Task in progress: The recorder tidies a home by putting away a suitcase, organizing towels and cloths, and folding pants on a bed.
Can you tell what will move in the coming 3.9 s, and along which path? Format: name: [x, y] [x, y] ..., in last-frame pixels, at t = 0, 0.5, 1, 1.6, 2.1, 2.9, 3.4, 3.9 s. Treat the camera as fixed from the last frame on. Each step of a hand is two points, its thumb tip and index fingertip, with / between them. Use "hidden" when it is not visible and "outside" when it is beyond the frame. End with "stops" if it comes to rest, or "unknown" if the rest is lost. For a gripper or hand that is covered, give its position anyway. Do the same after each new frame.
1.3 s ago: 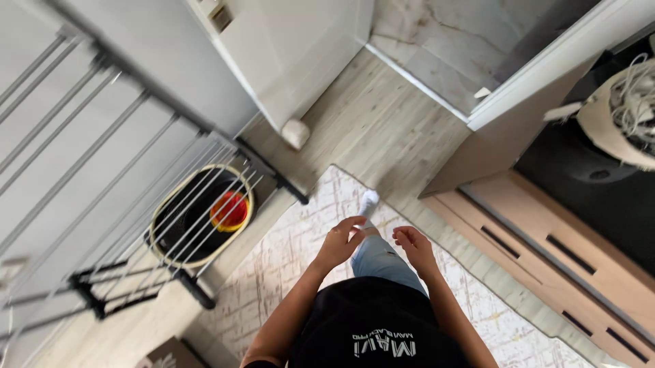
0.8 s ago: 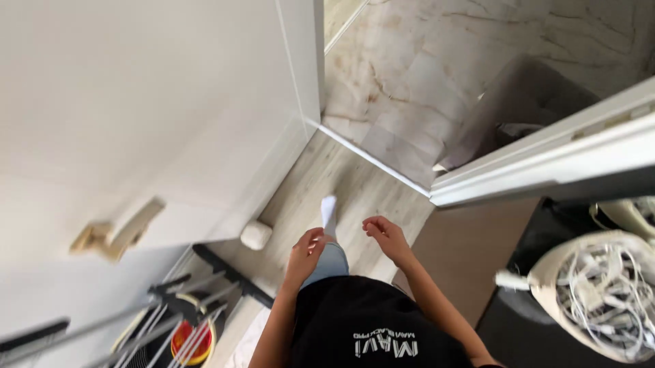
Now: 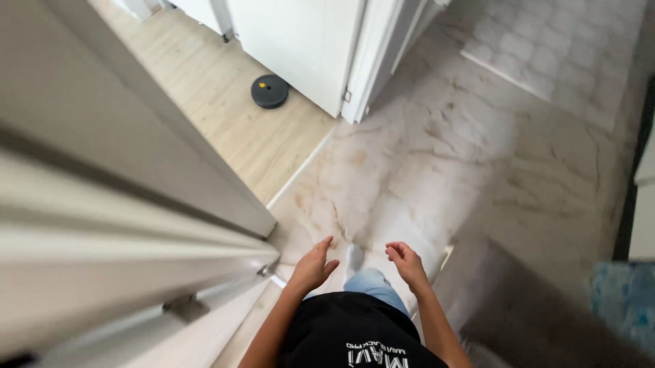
left hand: [339, 260]/[332, 235] [283, 127]/[270, 118] [188, 32]/[177, 32] [59, 76]/[56, 88] outside outside outside outside
right hand: [388, 250]/[387, 248] [301, 97]/[298, 99] [223, 26]/[224, 33] [34, 44]/[40, 53] outside outside outside outside

